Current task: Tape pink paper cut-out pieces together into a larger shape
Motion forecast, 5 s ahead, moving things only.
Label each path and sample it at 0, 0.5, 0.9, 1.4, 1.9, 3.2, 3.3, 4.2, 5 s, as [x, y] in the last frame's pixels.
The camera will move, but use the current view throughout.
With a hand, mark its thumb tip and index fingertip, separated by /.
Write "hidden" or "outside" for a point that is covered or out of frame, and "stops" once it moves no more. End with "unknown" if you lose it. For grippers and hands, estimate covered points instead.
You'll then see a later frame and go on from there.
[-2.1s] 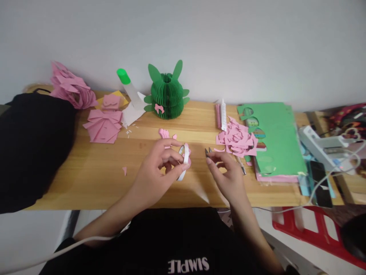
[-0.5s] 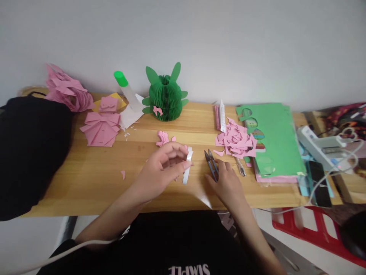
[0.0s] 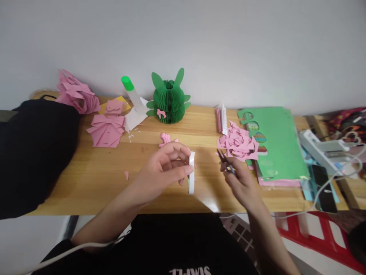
roll of white double-sided tape: [192, 173] [199, 182] [200, 185] [200, 186] [200, 185] [108, 174] [104, 173] stops
blue-handled thread snips: [225, 161] [220, 171] [217, 173] [216, 172] [215, 172] [203, 158] [198, 153] [211, 155] [212, 158]
small piece of white tape: hidden hidden hidden hidden hidden hidden [149, 155] [193, 166] [194, 171]
left hand: [195, 168]/[189, 158] [204, 179]/[196, 167] [204, 182]/[199, 169] [205, 183]/[200, 170] [204, 183]/[201, 171] [133, 165]/[131, 157] [145, 158]/[144, 155] [189, 163]/[190, 167] [192, 169]/[191, 174]
right hand: [224, 170]/[219, 166] [220, 168]/[224, 183] [218, 170]/[229, 189] [217, 169]/[231, 189] [216, 170]/[228, 188] [205, 153]/[204, 170] [205, 150]/[194, 165] [191, 167]/[197, 169] [196, 170]/[199, 173]

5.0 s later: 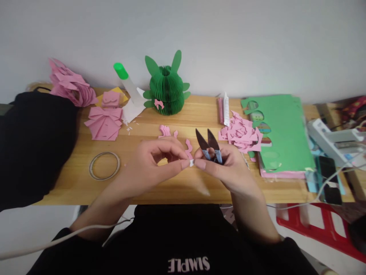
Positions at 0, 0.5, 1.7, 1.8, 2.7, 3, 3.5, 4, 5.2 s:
blue-handled thread snips: [210, 149] [200, 156] [198, 158] [198, 158] [198, 159] [199, 159] [199, 161] [203, 172] [204, 153]
small piece of white tape: [192, 163] [188, 136] [189, 142] [189, 142] [189, 144] [187, 143] [182, 139] [184, 142] [187, 133]
left hand: [190, 160]/[188, 166] [188, 136]/[185, 141] [188, 145]/[188, 147] [188, 145]/[188, 147] [193, 144]/[187, 150] [191, 142]/[185, 146] [187, 138]/[180, 142] [185, 153]/[182, 145] [187, 158]/[188, 138]
right hand: [192, 161]/[197, 165] [204, 154]/[191, 168] [202, 157]/[195, 175] [202, 158]/[195, 176] [202, 159]/[194, 177] [204, 159]/[194, 177] [205, 161]/[194, 177] [202, 172]/[206, 186] [190, 158]/[192, 162]

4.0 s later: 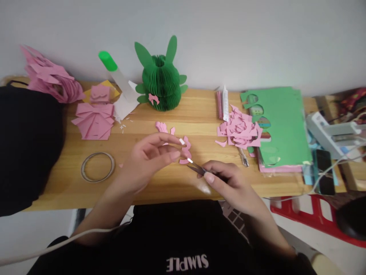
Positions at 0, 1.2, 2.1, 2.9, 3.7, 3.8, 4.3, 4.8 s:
blue-handled thread snips: [203, 172] [203, 152] [195, 135] [194, 136] [193, 136] [196, 135] [193, 136] [207, 133]
small piece of white tape: [182, 141] [185, 131] hidden hidden hidden hidden hidden [184, 130]
left hand: [184, 153]/[181, 145] [186, 158]/[186, 136] [182, 150]/[179, 122] [182, 149]/[180, 126] [181, 147]/[185, 128] [181, 147]/[186, 129] [181, 148]/[187, 130] [180, 137]/[183, 133]
right hand: [202, 173]/[207, 186] [189, 158]/[191, 161] [186, 136]/[188, 144] [185, 136]/[187, 146] [186, 137]/[188, 146] [189, 137]/[191, 147] [186, 138]/[190, 140] [199, 131]/[199, 143]

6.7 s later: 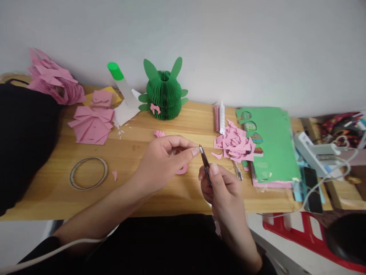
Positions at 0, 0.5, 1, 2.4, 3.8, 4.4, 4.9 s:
blue-handled thread snips: [206, 165] [205, 164] [205, 165] [205, 178] [198, 163] [197, 162] [195, 159]
pink 3-shaped paper cut-out: [182, 167] [182, 167] [182, 167] [182, 167] [182, 167] [182, 167] [183, 160]
small piece of white tape: [201, 150] [200, 149] [200, 150] [190, 165] [184, 170] [183, 169] hidden
left hand: [198, 149]/[198, 154] [198, 148]/[197, 154] [198, 149]/[198, 155] [192, 164]/[209, 157] [184, 169]/[184, 150] [183, 170]/[185, 152] [174, 171]/[180, 170]
right hand: [210, 164]/[200, 181] [208, 164]/[199, 180] [208, 164]/[200, 182] [201, 181]/[203, 192] [183, 169]/[185, 170] [183, 169]/[187, 173] [186, 162]/[186, 167]

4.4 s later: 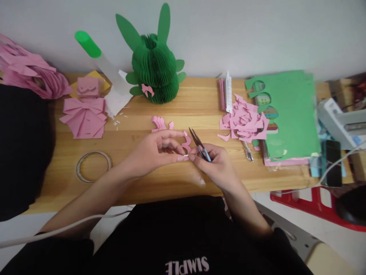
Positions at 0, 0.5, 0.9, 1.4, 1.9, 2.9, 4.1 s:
left hand: [186, 157]/[187, 138] [178, 158]/[184, 156] [179, 159]/[183, 156] [180, 159]/[183, 156] [184, 165]/[187, 156] [185, 167]/[186, 154] [179, 155]/[189, 155]
right hand: [186, 157]/[191, 159] [190, 147]/[191, 152] [187, 146]/[188, 153] [188, 147]/[188, 153] [189, 147]/[189, 153] [188, 148]/[187, 152] [192, 150]/[192, 156]

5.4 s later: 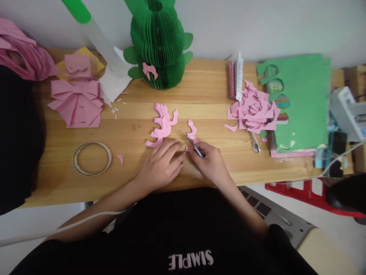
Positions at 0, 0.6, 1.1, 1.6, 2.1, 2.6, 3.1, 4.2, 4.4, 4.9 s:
blue-handled thread snips: [195, 147] [194, 147] [193, 146] [194, 145] [215, 141] [214, 140] [217, 138] stops
pink 3-shaped paper cut-out: [192, 135] [192, 134] [192, 135] [192, 134] [190, 136] [190, 134] [190, 132] [223, 167] [220, 164] [218, 154]
left hand: [181, 162]/[185, 155] [182, 160]/[185, 150] [184, 160]/[186, 151] [185, 160]/[186, 151] [183, 151]/[185, 150] [187, 143]/[187, 143] [193, 141]/[186, 146] [209, 172]/[201, 174] [204, 167]/[201, 172] [202, 160]/[198, 164]
right hand: [188, 149]/[189, 154] [188, 150]/[190, 155] [189, 150]/[191, 155] [189, 148]/[192, 153] [209, 145]/[209, 149] [212, 145]/[215, 138] [214, 146]/[214, 138] [212, 170]/[204, 165] [211, 167]/[204, 163] [211, 157]/[205, 159]

